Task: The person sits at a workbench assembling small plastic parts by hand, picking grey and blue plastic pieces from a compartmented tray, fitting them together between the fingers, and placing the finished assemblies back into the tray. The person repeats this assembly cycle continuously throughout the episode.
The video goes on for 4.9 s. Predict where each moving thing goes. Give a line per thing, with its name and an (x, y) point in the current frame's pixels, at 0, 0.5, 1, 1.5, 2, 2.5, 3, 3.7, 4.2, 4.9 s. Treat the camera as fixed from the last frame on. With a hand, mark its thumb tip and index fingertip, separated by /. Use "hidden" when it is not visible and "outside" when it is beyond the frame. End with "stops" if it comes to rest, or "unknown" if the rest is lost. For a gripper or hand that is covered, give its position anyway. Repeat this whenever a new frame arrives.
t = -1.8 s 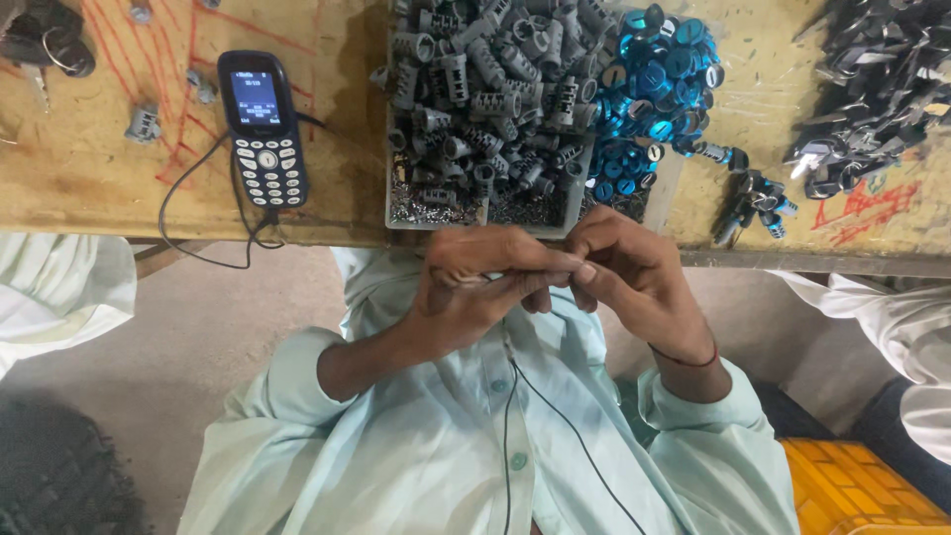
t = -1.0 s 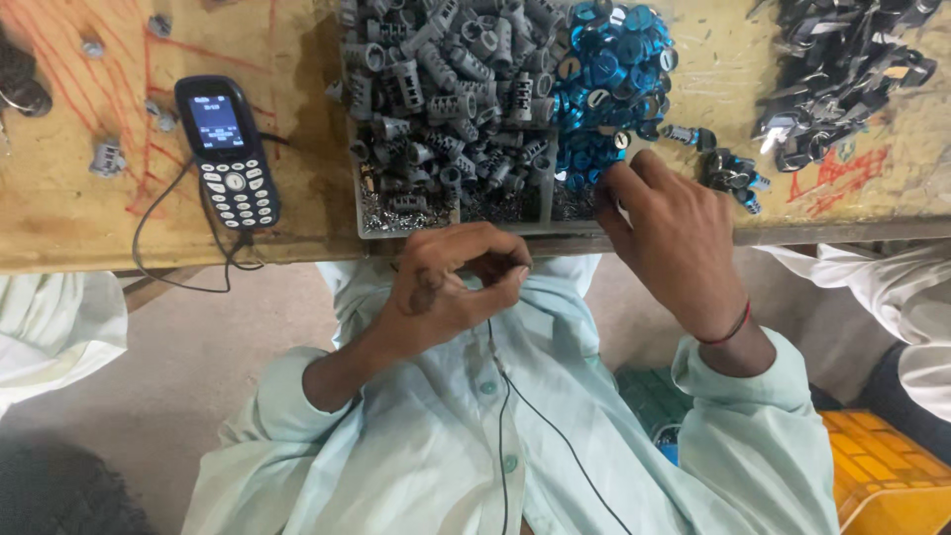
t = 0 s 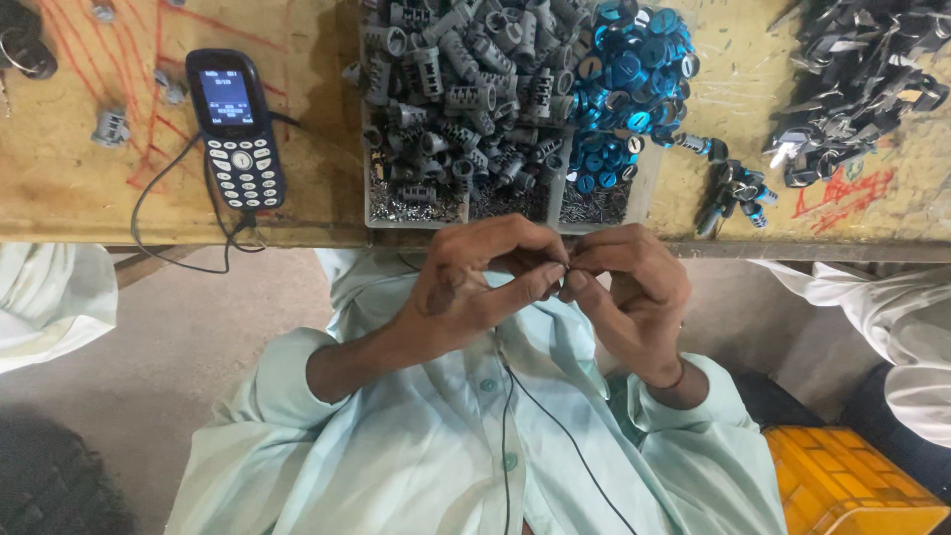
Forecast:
key bunch with several lock cylinders: (728, 183) (728, 183) (728, 183) (728, 183) (728, 183) (728, 183) (728, 183) (729, 195) (810, 262) (711, 258)
grey lock cylinder: (557, 278) (565, 274) (572, 270) (552, 266) (557, 267) (563, 269) (534, 270) (540, 281) (547, 280) hidden
blue metal cap: hidden hidden hidden hidden hidden (576, 268) (568, 275) (554, 287) (561, 286) (566, 286)
left hand: (551, 275)/(554, 261) (532, 289)/(536, 283) (548, 280)/(548, 278) (547, 269)/(539, 260) (544, 300)/(549, 280) (545, 292)/(547, 282) (536, 312)/(549, 279) (542, 297)/(560, 274) (547, 294)/(573, 268) (541, 302)/(570, 270)
right hand: (571, 276)/(580, 263) (572, 242)/(576, 222) (564, 278)/(575, 251) (572, 271)/(558, 253) (642, 197)/(647, 178) (590, 275)/(588, 260) (530, 287)/(538, 262) (748, 233)/(770, 218) (945, 283)/(910, 250) (606, 304)/(620, 265)

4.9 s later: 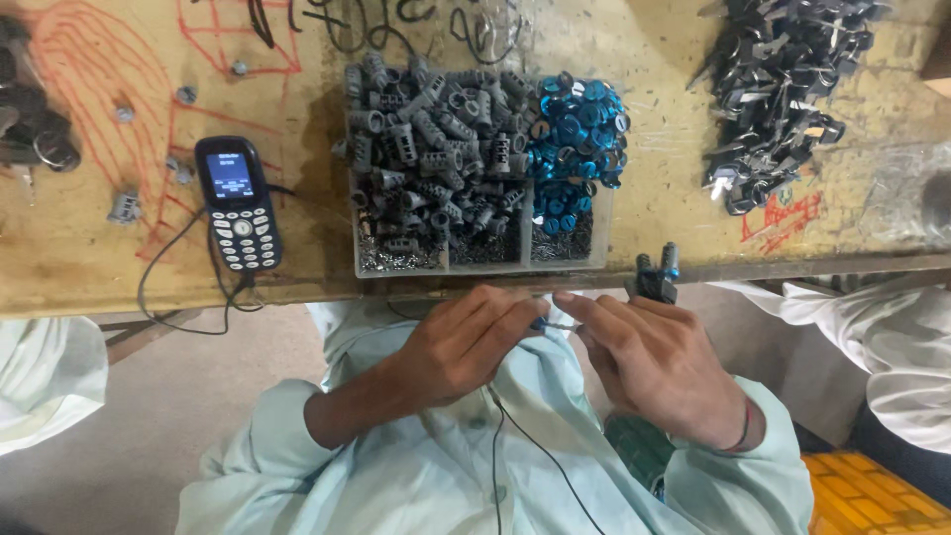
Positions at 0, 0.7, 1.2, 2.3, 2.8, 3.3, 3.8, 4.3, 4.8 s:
key bunch with several lock cylinders: (654, 282) (616, 270) (621, 258) hidden hidden hidden hidden hidden hidden
left hand: (519, 338)/(540, 306) (526, 343)/(545, 319) (486, 324)/(503, 262) (396, 281)/(396, 259) (469, 277)/(475, 266) (507, 270)/(517, 249) (504, 276)/(517, 260) (502, 269)/(498, 253) (500, 277)/(497, 268)
right hand: (578, 335)/(581, 296) (576, 336)/(541, 283) (656, 126)/(593, 40) (525, 253)/(524, 245) (532, 246)/(526, 239) (539, 257)/(532, 267) (533, 271)/(532, 262) (525, 267)/(533, 248) (578, 255)/(584, 239)

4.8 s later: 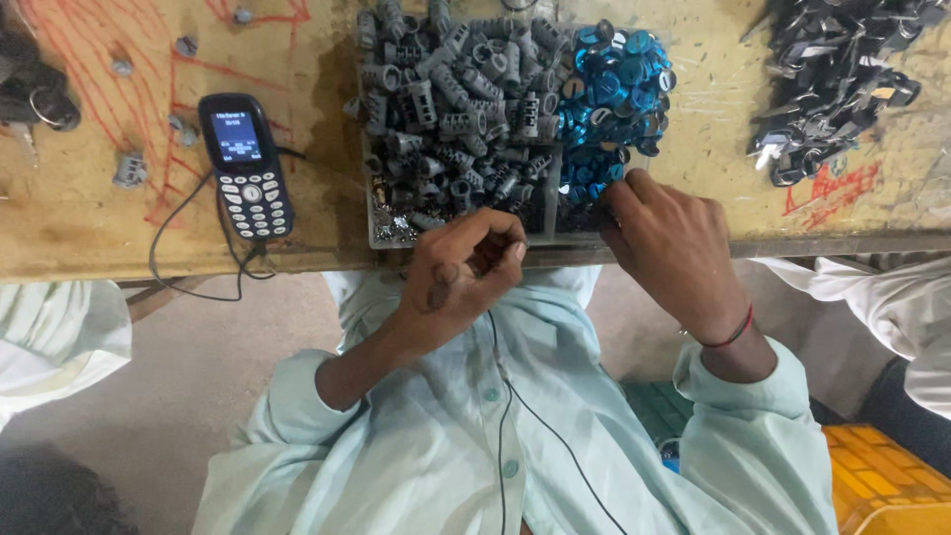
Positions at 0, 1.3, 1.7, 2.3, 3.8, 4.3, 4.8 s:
blue metal cap: hidden hidden hidden hidden hidden (621, 194) (571, 280)
left hand: (521, 248)/(518, 238) (522, 290)/(531, 286) (524, 288)/(529, 278) (533, 274)/(531, 267) (542, 286)/(539, 275) (533, 283)/(544, 271) (534, 296)/(539, 284)
right hand: (604, 226)/(613, 208) (552, 276)/(557, 253) (546, 220)/(553, 196) (560, 258)/(551, 237) (613, 183)/(621, 164) (614, 206)/(628, 196) (583, 290)/(573, 263)

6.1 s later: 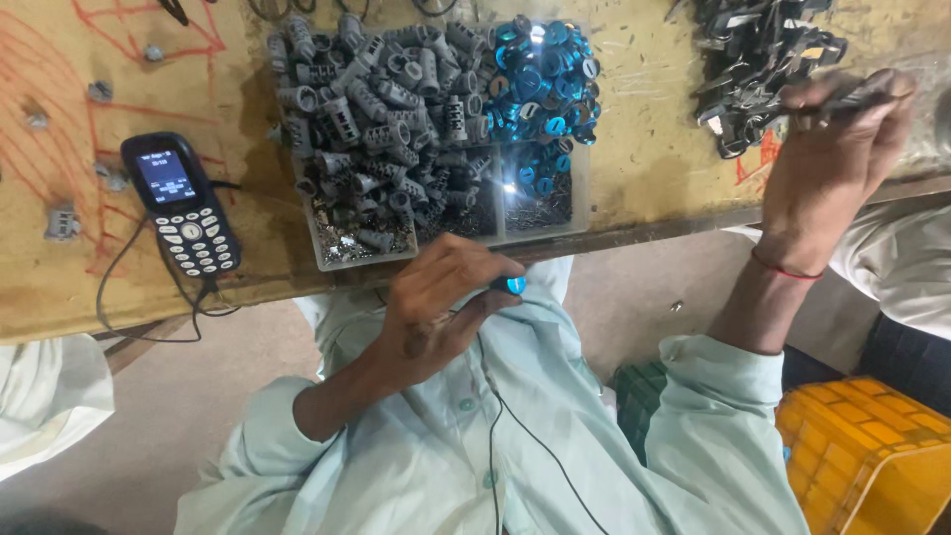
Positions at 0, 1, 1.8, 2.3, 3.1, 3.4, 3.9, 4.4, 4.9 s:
grey lock cylinder: hidden (500, 313) (650, 136) stops
blue metal cap: (514, 284) (526, 312) (649, 152) stops
black keys on a ring: (847, 104) hidden (651, 179) stops
grey lock cylinder: hidden hidden hidden hidden (501, 235) (503, 238) (505, 245) (508, 251) (508, 258)
left hand: (509, 296)/(510, 269) (528, 333)/(532, 303) (349, 266)/(355, 241) (362, 247)/(348, 245) (469, 260)/(480, 238) (480, 248)/(486, 225) (487, 256)/(492, 230) (499, 264)/(502, 253) (521, 291)/(522, 276)
right hand: (835, 108)/(824, 104) (545, 312)/(521, 262) (501, 215)/(507, 211) (503, 211)/(513, 207) (519, 219)/(519, 211) (525, 229)/(513, 230) (520, 234)/(504, 235) (518, 247)/(528, 225) (568, 203)/(578, 197)

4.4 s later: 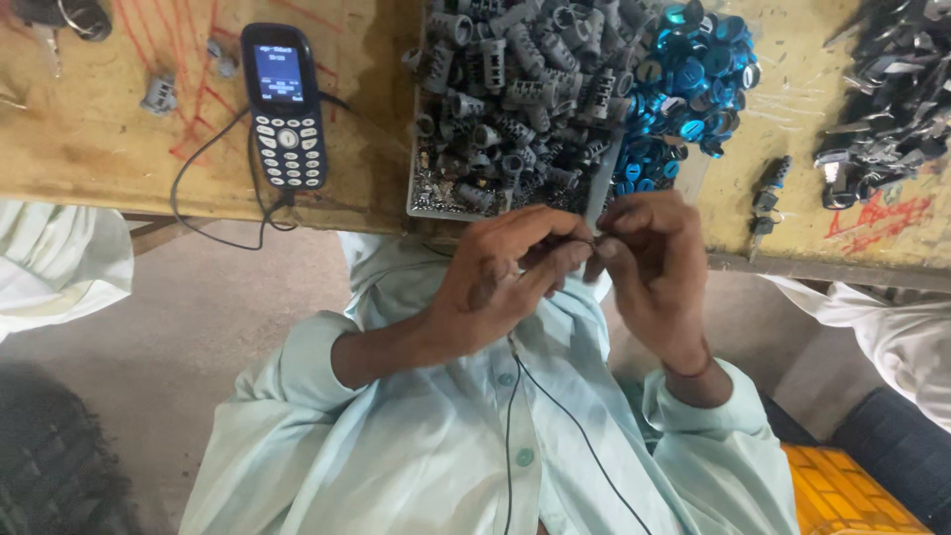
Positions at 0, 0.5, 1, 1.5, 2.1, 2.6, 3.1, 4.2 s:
grey lock cylinder: (590, 245) (588, 252) (586, 259) (585, 276) (568, 270) (581, 276) (570, 288) (597, 266)
left hand: (576, 255)/(582, 245) (590, 288)/(595, 273) (582, 268)/(589, 255) (575, 271)/(584, 251) (562, 274)/(570, 257) (567, 274)/(582, 266) (556, 289)/(565, 271) (576, 282)/(570, 278)
right hand: (602, 244)/(620, 224) (650, 211)/(663, 207) (652, 235)/(654, 228) (597, 267)/(609, 255) (598, 270)/(594, 268) (605, 270)/(599, 274) (593, 276)/(592, 267) (612, 264)/(594, 242)

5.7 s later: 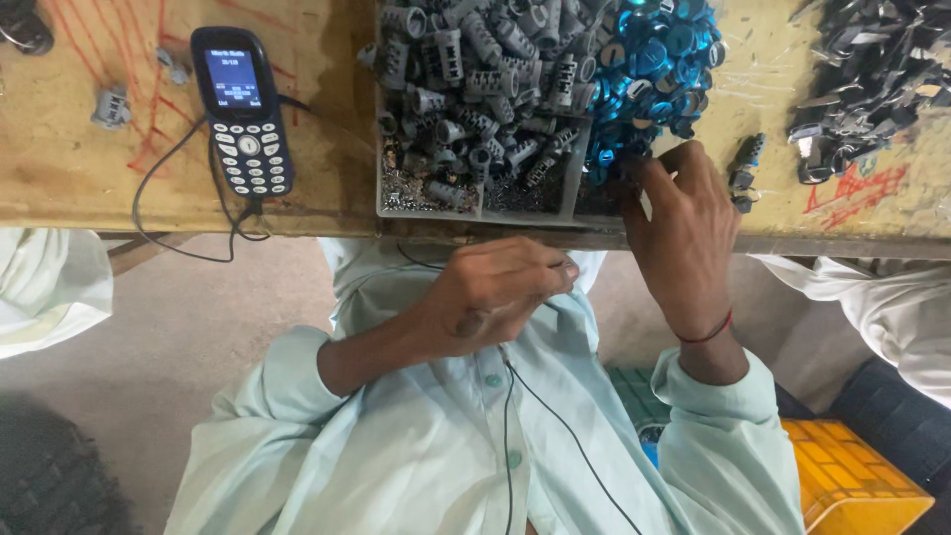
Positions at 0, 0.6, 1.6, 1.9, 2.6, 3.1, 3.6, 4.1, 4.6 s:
grey lock cylinder: (752, 146) (752, 146) (596, 191) (557, 202) (558, 240) (552, 240) (623, 206) (588, 197) (555, 227)
blue metal cap: (747, 162) (747, 162) (604, 206) (568, 217) (565, 252) (564, 252) (627, 211) (593, 206) (561, 245)
black keys on a ring: (741, 192) (741, 192) (771, 222) (594, 252) (595, 282) (600, 284) (640, 244) (601, 248) (581, 281)
grey lock cylinder: hidden (560, 270) (561, 277) (554, 274) (545, 304) (554, 306) (570, 273) (558, 276) (607, 343)
blue metal cap: hidden (574, 270) (578, 279) (568, 271) (569, 309) (578, 312) (588, 273) (575, 276) (601, 316)
left hand: (555, 288)/(567, 280) (545, 285)/(541, 284) (568, 290)/(582, 258) (553, 278)/(560, 247) (554, 326)/(561, 298) (557, 321)/(563, 296) (569, 291)/(584, 252) (555, 289)/(566, 260) (550, 335)/(548, 312)
right hand: (631, 189)/(639, 178) (588, 270)/(586, 258) (746, 226)/(772, 217) (585, 280)/(632, 271) (616, 302)/(623, 284) (638, 300)/(656, 296) (639, 280)/(680, 268) (570, 298)/(637, 272) (590, 365)/(588, 281)

